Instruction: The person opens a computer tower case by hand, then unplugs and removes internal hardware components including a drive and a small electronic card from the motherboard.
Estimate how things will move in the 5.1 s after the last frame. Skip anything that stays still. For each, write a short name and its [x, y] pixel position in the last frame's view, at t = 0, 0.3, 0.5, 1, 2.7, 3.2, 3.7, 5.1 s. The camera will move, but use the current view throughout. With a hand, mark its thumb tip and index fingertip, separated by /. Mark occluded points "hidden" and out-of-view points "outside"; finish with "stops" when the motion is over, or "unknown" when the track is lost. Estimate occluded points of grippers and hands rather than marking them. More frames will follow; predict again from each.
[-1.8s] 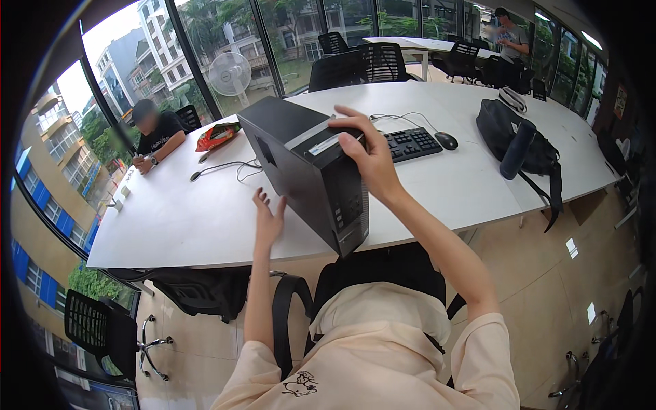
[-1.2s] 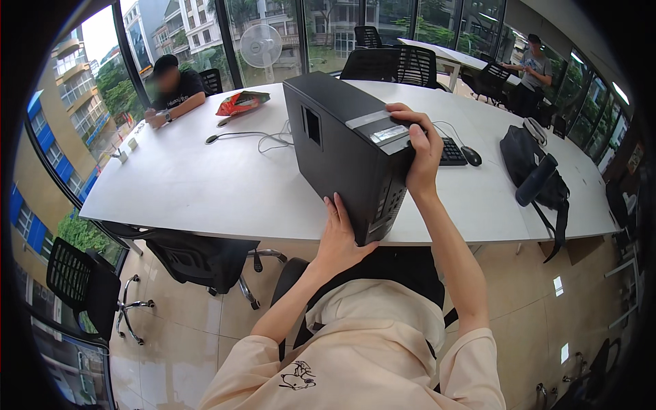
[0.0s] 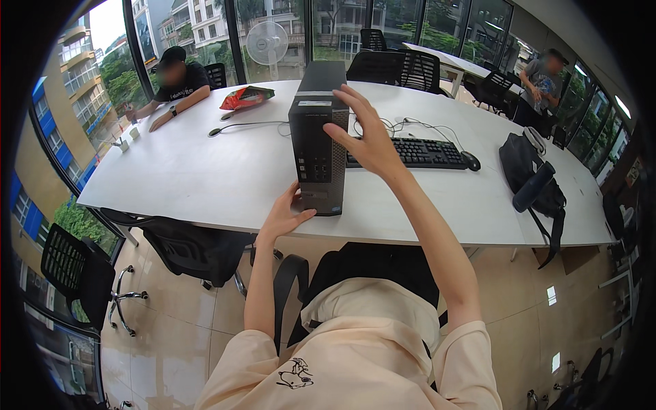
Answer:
left hand: [317, 213]/[304, 184] [319, 214]/[305, 183] [319, 214]/[306, 185] [325, 216]/[303, 179] [225, 299]/[191, 282] unknown
right hand: [326, 131]/[336, 100] [352, 184]/[360, 168] [346, 181]/[352, 167] [369, 127]/[368, 114] [313, 123]/[318, 107] [312, 122]/[316, 105] [308, 123]/[315, 107] [304, 119]/[320, 106]

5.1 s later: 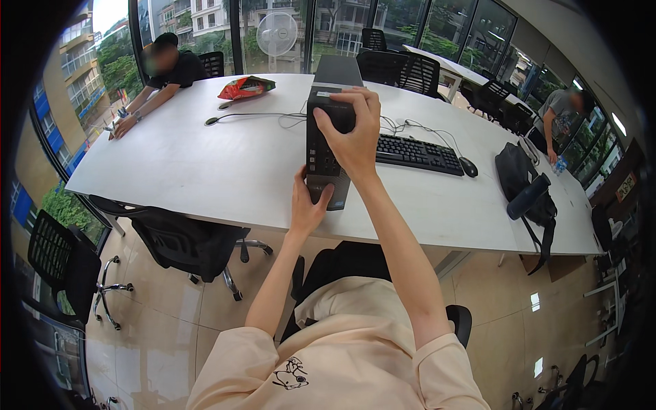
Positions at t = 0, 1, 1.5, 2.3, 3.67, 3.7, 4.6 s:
black computer tower: [333, 128] [333, 124] [335, 121] [333, 133] [326, 130] [325, 130] [359, 145]
left hand: [330, 187]/[308, 167] [295, 176]/[304, 168] [307, 184]/[306, 169] [314, 186]/[306, 167] [306, 183]/[304, 169] [303, 183]/[303, 170] [298, 177]/[297, 167]
right hand: [318, 114]/[336, 101] [308, 143]/[365, 104] [311, 148]/[368, 111] [329, 202]/[346, 179] [316, 182]/[359, 153] [309, 173]/[358, 145] [367, 194]/[414, 150]

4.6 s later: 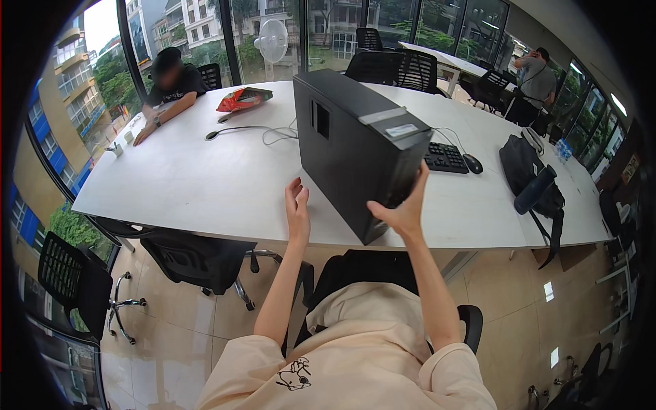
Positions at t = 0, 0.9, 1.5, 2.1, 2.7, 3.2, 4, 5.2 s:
black computer tower: [359, 154] [379, 148] [378, 151] [383, 146] [390, 144] [384, 144] [390, 144] [382, 145]
computer case side panel: [340, 164] [377, 161] [376, 163] [381, 156] [385, 154] [381, 153] [386, 153] [379, 154]
thick black power cable: [256, 126] [256, 126] [256, 126] [256, 126] [237, 165] [245, 161] [251, 157] [252, 154]
left hand: [301, 188]/[300, 178] [316, 191]/[300, 179] [296, 178]/[303, 176] [301, 171]/[306, 171] [311, 170]/[313, 183] [306, 170]/[308, 180] [308, 170]/[309, 181] [300, 171]/[302, 177]
right hand: [370, 203]/[415, 155] [434, 182]/[427, 195] [439, 180]/[427, 192] [441, 180]/[429, 178] [445, 180]/[432, 179] [443, 180]/[428, 181] [444, 181]/[429, 182] [441, 180]/[427, 190]

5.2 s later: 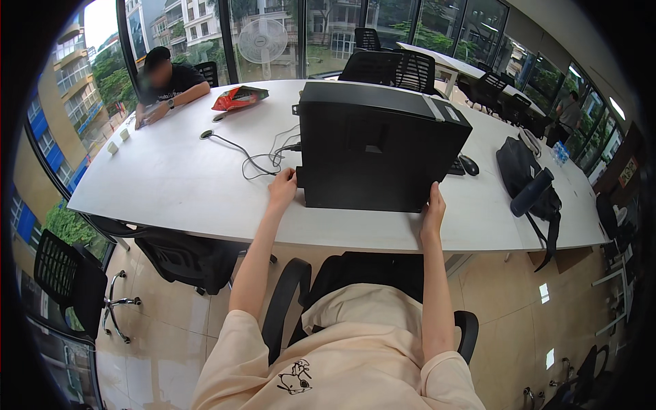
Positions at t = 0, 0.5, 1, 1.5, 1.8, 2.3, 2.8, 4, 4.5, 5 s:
thin black USB cable: hidden hidden hidden hidden [276, 156] [274, 156] [277, 157] [271, 186] stops
thin black USB cable: hidden hidden hidden hidden hidden hidden hidden [254, 159] [267, 157] [260, 156]
left hand: [295, 171]/[297, 178] [295, 172]/[297, 175] [293, 168]/[294, 176] [272, 168]/[268, 170] [290, 154]/[291, 166] [297, 142]/[309, 156] [286, 141]/[294, 158] [291, 140]/[301, 156] [251, 140]/[262, 156] [244, 164]/[251, 163]
right hand: [436, 183]/[423, 193] [437, 183]/[423, 194] [437, 183]/[424, 184] [437, 183]/[422, 184] [438, 183]/[424, 184] [437, 184]/[423, 187] [436, 184]/[420, 190] [431, 185]/[419, 188] [435, 184]/[421, 189] [393, 267]/[390, 260]

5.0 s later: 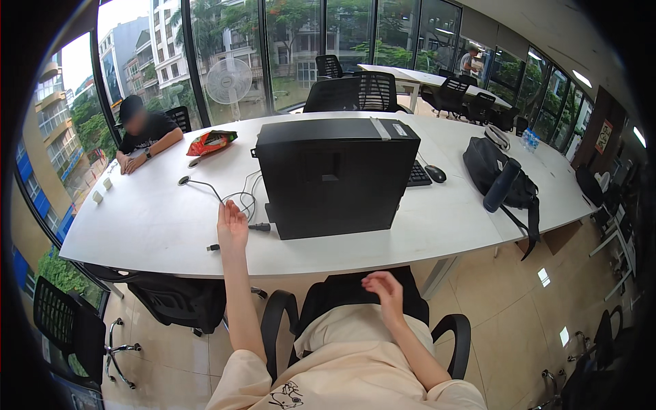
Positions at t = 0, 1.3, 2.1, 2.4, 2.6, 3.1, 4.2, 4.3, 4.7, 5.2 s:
thin black USB cable: [234, 196] [218, 227] stops
left hand: [220, 205]/[226, 203] [163, 326]/[173, 313] [165, 332]/[170, 317] [172, 348]/[176, 333] [171, 341]/[171, 325] [178, 327]/[188, 307] [188, 341]/[198, 321] [190, 338]/[202, 323] [346, 395]/[340, 390] [328, 403]/[327, 401]
right hand: [370, 282]/[367, 276] [260, 374]/[241, 346] [238, 364]/[231, 342] [231, 360]/[221, 344] [239, 357]/[230, 342] [247, 328]/[233, 327] [232, 326]/[229, 318] [234, 329]/[235, 316] [304, 296]/[306, 296] [425, 161]/[418, 150]

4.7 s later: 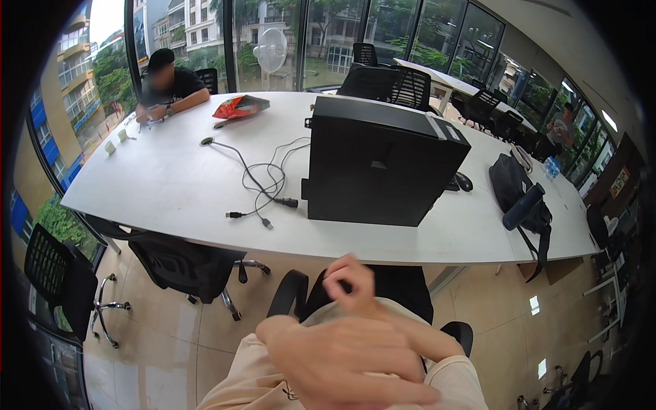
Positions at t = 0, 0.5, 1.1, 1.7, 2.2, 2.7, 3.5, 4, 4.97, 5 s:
computer case side panel: [379, 170] [379, 170] [378, 171] [380, 168] [382, 169] [385, 183] [376, 249] [403, 276] [471, 254] [472, 254]
left hand: [395, 396]/[387, 390] [398, 406]/[398, 404] [347, 229]/[321, 195] [336, 213]/[303, 181] [332, 211]/[302, 180] [335, 204]/[302, 181] [329, 240]/[308, 237] [342, 283]/[325, 264] [429, 276]/[436, 266] [429, 275]/[435, 265]
right hand: [329, 282]/[333, 282] [468, 167]/[461, 155] [466, 163]/[448, 150] [428, 164]/[439, 152] [359, 164]/[381, 148] [361, 188]/[383, 166] [432, 256]/[436, 249] [470, 283]/[462, 279] [510, 293]/[508, 282] [510, 294]/[507, 283]

